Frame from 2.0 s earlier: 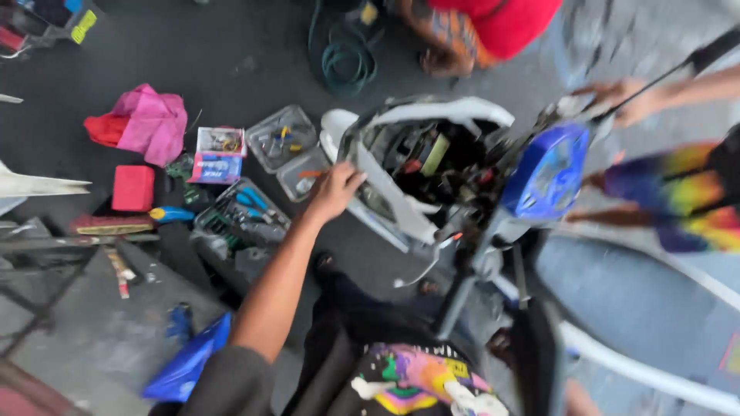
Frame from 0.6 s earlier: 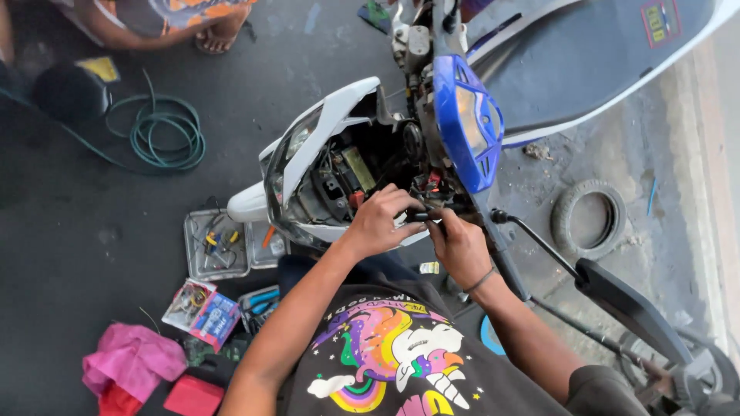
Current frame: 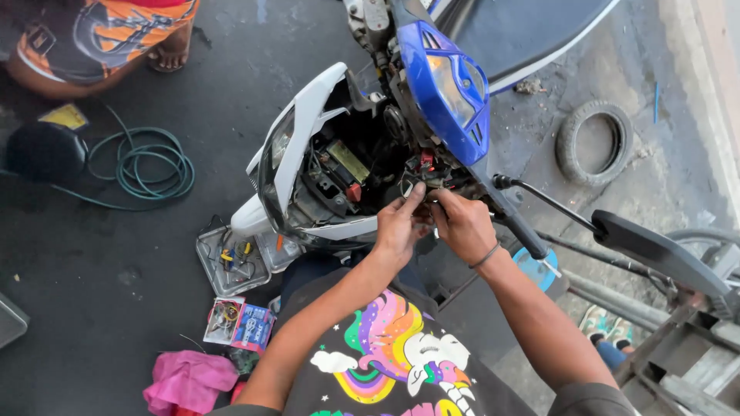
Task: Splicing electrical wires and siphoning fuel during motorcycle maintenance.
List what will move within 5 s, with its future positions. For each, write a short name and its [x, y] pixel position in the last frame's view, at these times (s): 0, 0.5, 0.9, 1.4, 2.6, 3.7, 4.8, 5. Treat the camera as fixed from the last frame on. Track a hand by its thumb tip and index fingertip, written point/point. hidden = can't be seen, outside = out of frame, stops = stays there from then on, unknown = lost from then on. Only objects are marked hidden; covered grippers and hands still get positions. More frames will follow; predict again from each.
small black cylindrical connector: [424, 201] [410, 203] [412, 203] [415, 204] [412, 200] [416, 197] [400, 200] [403, 200]
left hand: [423, 185]/[421, 205] [416, 208]/[414, 204] [413, 206]/[412, 201] [413, 200]/[413, 185] [415, 191]/[419, 189] [417, 187]/[424, 193] [392, 195]/[388, 191] [399, 197]/[403, 194]
right hand: [435, 204]/[431, 201] [429, 202]/[422, 197] [431, 206]/[422, 201] [428, 208]/[428, 205] [419, 205]/[416, 197] [417, 209]/[420, 209] [412, 198]/[408, 196] [416, 199]/[412, 196]

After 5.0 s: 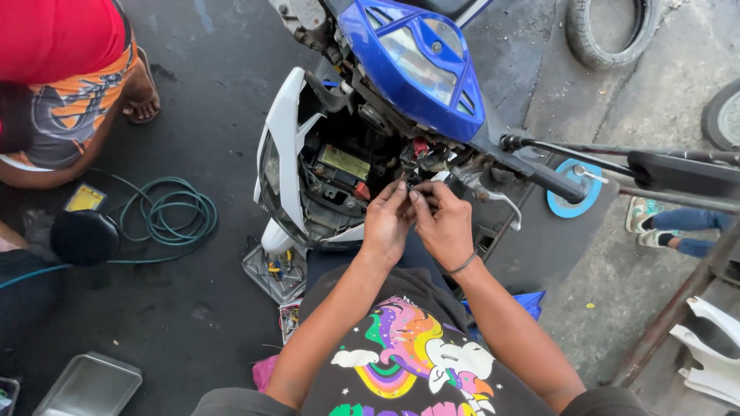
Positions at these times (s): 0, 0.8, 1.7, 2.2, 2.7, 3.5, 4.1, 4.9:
small black cylindrical connector: [408, 193] [402, 192] [412, 187] [403, 187] [402, 185] [414, 183] [388, 181] hidden
left hand: [405, 187]/[408, 181] [402, 187]/[394, 177] [412, 178]/[411, 174] [397, 178]/[403, 176] [394, 176]/[397, 179] [414, 173]/[417, 173] [381, 175]/[386, 168] [440, 146]/[451, 142]

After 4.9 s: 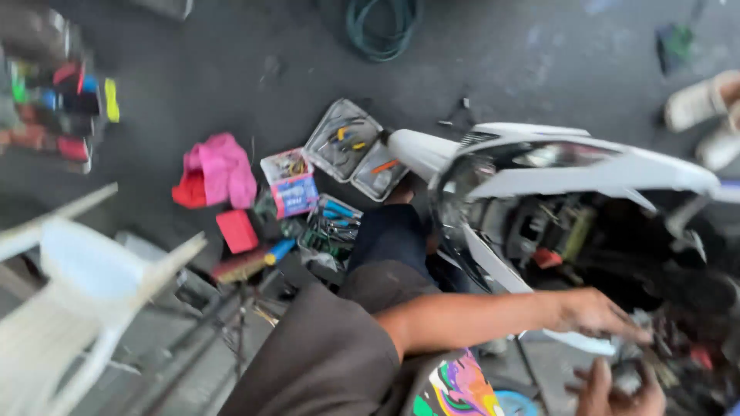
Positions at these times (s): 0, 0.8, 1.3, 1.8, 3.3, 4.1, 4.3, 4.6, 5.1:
small black cylindrical connector: hidden [192, 243] outside outside outside outside outside outside [282, 312]
left hand: [644, 339]/[636, 343] [196, 234]/[190, 233] outside outside outside outside outside outside [269, 316]/[276, 318]

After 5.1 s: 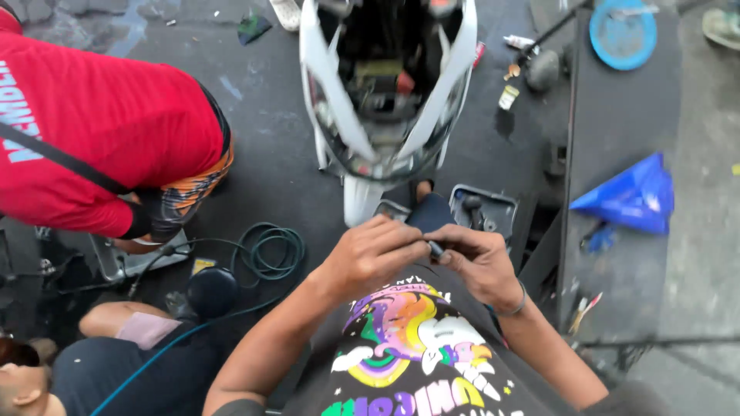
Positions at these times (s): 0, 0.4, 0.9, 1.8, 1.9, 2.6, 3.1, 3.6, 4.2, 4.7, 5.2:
small black cylindrical connector: [434, 247] [508, 100] [491, 69] [466, 108] [464, 103] [459, 99] [456, 94] [452, 98] [451, 103] [459, 96] [458, 98]
left hand: [413, 252]/[428, 249] [506, 71]/[511, 80] [489, 33]/[489, 48] [463, 87]/[477, 83] [463, 88]/[477, 85] [461, 77]/[467, 77] [458, 81]/[468, 74] [455, 90]/[449, 80] [455, 95]/[451, 83] [456, 89]/[455, 86] [459, 85]/[458, 86]
right hand: [439, 253]/[428, 238] [508, 119]/[483, 120] [481, 98]/[470, 84] [468, 124]/[457, 125] [467, 126]/[458, 127] [456, 126]/[457, 124] [449, 130]/[459, 103] [454, 117]/[454, 108] [454, 121]/[454, 115] [460, 112]/[461, 109] [455, 120]/[456, 102]

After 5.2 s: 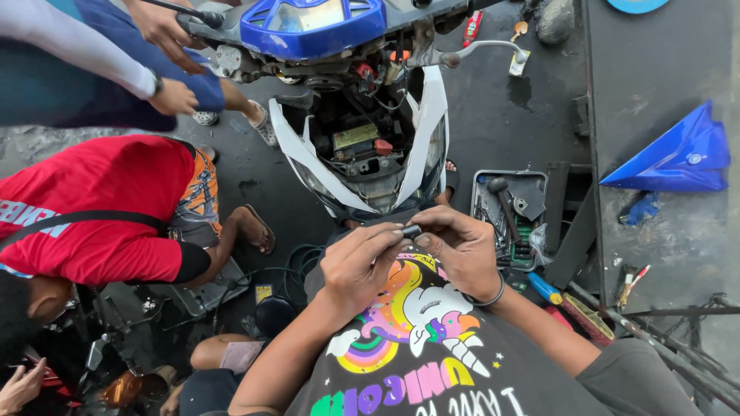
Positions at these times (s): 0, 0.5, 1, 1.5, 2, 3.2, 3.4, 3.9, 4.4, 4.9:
left hand: [403, 237]/[402, 239] [408, 226]/[410, 225] [398, 221]/[407, 221] [399, 220]/[397, 209] [404, 233]/[398, 219] [403, 237]/[406, 231] [400, 236]/[404, 232] [401, 231]/[409, 227] [401, 224]/[410, 224] [402, 220]/[403, 217]
right hand: [417, 238]/[414, 219] [418, 230]/[415, 213] [414, 227]/[411, 210] [415, 228]/[406, 204] [414, 234]/[405, 214] [418, 238]/[414, 222] [416, 239]/[414, 222] [417, 233]/[418, 220] [419, 227]/[421, 214] [418, 226]/[417, 211]

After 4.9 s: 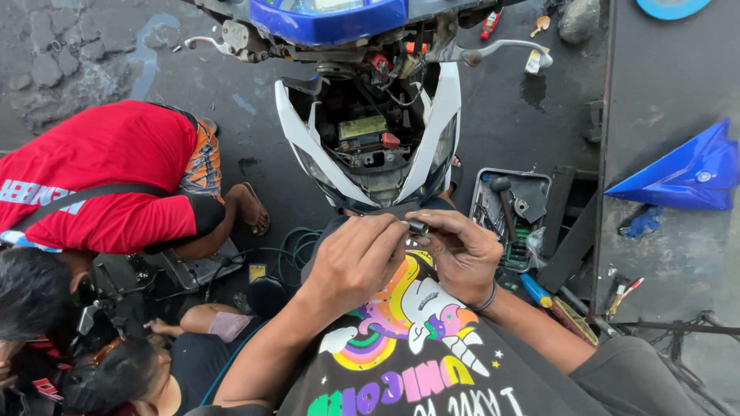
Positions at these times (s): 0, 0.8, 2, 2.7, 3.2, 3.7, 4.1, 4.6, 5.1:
small black cylindrical connector: [417, 228] [416, 228] [415, 223] [413, 224] [400, 223] [348, 164] [382, 135] [402, 104] [410, 99]
thin motorcycle electrical wire: [405, 103] [405, 103] [405, 103] [405, 103] [405, 103] [405, 103] [405, 103] [416, 99] [421, 94]
left hand: [405, 228]/[407, 225] [396, 228]/[399, 229] [403, 229]/[410, 229] [403, 231]/[409, 231] [393, 228]/[396, 230] [338, 174]/[338, 177] [379, 135]/[379, 136] [396, 101]/[397, 105] [401, 99]/[403, 103]
right hand: [420, 234]/[421, 219] [416, 231]/[420, 216] [427, 227]/[423, 218] [422, 227]/[419, 218] [415, 221]/[408, 207] [379, 193]/[375, 195] [422, 124]/[429, 120] [422, 106]/[421, 117] [426, 105]/[425, 116]

